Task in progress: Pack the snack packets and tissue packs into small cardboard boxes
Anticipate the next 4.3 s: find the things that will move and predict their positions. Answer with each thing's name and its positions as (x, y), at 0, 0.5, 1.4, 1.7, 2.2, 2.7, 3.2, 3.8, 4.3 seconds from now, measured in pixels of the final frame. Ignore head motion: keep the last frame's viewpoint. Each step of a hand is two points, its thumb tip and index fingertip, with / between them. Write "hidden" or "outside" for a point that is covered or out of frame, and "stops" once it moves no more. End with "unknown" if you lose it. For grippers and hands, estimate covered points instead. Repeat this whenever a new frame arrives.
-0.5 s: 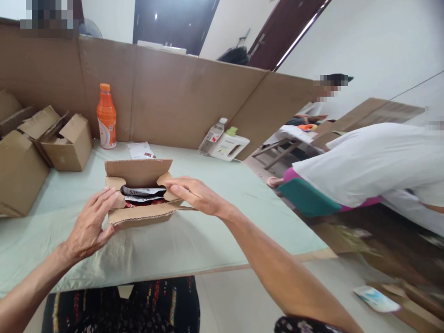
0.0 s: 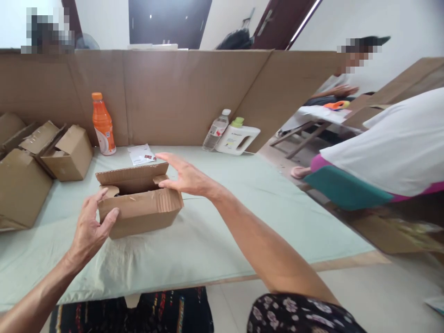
small cardboard box with packets: (139, 203) (141, 205) (51, 194) (49, 189) stops
left hand: (114, 207)/(107, 187) (118, 211)/(118, 194) (54, 203)/(25, 197) (62, 218)/(17, 212) (91, 240)/(87, 228) (93, 254)/(88, 236) (94, 254)/(88, 240) (94, 261)/(86, 249) (94, 260)/(87, 248)
right hand: (160, 182)/(152, 155) (168, 211)/(161, 189) (103, 218)/(98, 211) (101, 218)/(97, 212) (111, 245)/(106, 229) (128, 269)/(125, 249) (163, 244)/(159, 230) (161, 247)/(157, 235) (162, 248)/(158, 236)

